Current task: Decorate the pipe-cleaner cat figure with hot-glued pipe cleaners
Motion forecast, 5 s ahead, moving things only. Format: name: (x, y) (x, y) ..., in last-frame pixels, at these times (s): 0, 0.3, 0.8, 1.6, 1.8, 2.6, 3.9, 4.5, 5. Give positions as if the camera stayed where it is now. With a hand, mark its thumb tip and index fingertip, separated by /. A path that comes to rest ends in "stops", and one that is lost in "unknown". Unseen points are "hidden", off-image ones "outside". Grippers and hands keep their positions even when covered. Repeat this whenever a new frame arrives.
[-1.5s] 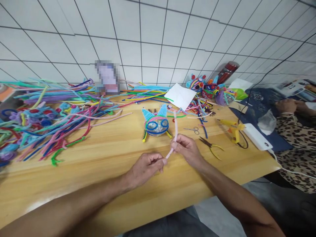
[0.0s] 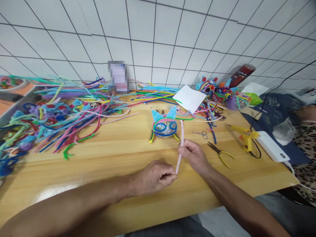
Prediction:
pale pink pipe cleaner: (182, 147) (179, 154) (183, 163) (182, 156) (188, 147) stops
white paper sheet: (190, 99) (190, 99) (190, 99) (190, 99) (190, 99) (191, 97) hidden (238, 74) (217, 89)
left hand: (175, 176)/(166, 184) (175, 165)/(171, 166) (166, 148)/(162, 159) (168, 157)/(167, 159) (168, 160)/(169, 154) (170, 163)/(170, 168) stops
right hand: (178, 148)/(182, 154) (176, 155)/(181, 162) (177, 164)/(188, 169) (176, 158)/(174, 162) (189, 144)/(184, 144) (206, 87)/(206, 87) unknown

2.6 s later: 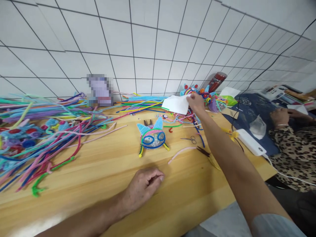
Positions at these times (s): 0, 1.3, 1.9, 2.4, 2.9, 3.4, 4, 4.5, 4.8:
white paper sheet: (176, 104) hidden (213, 81) (198, 95) stops
bunch of green, yellow and blue pipe cleaners: (146, 107) (146, 107) (146, 107) (146, 107) (138, 105) (134, 101) (131, 103) stops
left hand: (161, 176)/(163, 182) (162, 177)/(163, 183) (162, 177)/(163, 183) (162, 177)/(163, 184) (162, 177)/(163, 185) (162, 177)/(164, 185) (162, 177)/(165, 183) (129, 127)/(132, 133) (130, 113)/(132, 116)

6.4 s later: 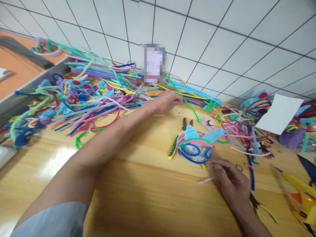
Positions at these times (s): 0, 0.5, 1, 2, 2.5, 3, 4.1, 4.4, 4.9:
left hand: (177, 102)/(181, 105) (190, 85)/(189, 92) (191, 174)/(187, 130) (196, 167)/(187, 134) (195, 167)/(188, 134) (193, 164)/(187, 133) (190, 162)/(184, 132) stops
right hand: (214, 164)/(211, 163) (214, 163)/(212, 158) (199, 164)/(208, 148) (204, 163)/(211, 148) (219, 164)/(218, 152) outside (275, 157)/(273, 161) (249, 160)/(247, 164) unknown

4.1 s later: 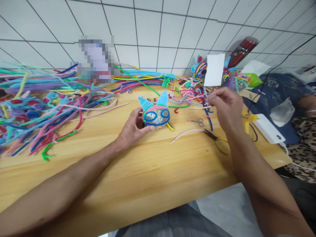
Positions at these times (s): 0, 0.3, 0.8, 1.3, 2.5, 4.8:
left hand: (156, 129)/(146, 109) (156, 129)/(148, 110) (155, 129)/(147, 110) (155, 129)/(147, 110) (156, 136)/(155, 129) (118, 68)/(117, 78)
right hand: (206, 98)/(206, 101) (192, 107)/(193, 111) (258, 105)/(246, 110) (176, 114)/(175, 116) (205, 124)/(207, 127) (218, 103)/(217, 99)

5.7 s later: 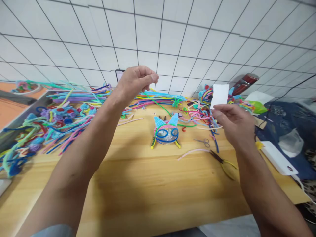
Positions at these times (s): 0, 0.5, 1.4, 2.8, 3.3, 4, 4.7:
pale pink pipe cleaner: (194, 150) (194, 150) (194, 150) (194, 150) (194, 150) (194, 150) (188, 154)
left hand: (156, 79)/(156, 82) (208, 106)/(200, 102) unknown
right hand: (212, 111)/(212, 108) (242, 84)/(211, 90) (290, 97)/(261, 98) (237, 96)/(212, 94) (192, 131)/(190, 131) (187, 144)/(185, 145) (184, 152)/(184, 156)

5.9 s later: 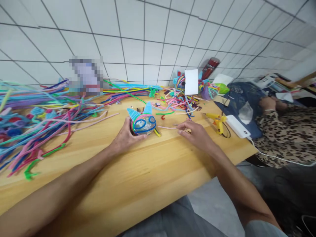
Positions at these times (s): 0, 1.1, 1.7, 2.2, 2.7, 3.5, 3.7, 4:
yellow hot glue gun: (217, 120) (211, 116) (223, 112) (171, 111) (172, 120) (168, 125) stops
left hand: (147, 135)/(139, 120) (148, 136)/(139, 121) (149, 135)/(139, 119) (154, 136)/(143, 115) (153, 135)/(144, 115) stops
right hand: (178, 131)/(177, 131) (207, 122)/(212, 123) (211, 123)/(213, 118) (168, 121)/(177, 123) (173, 124)/(178, 128) (174, 127)/(173, 126) stops

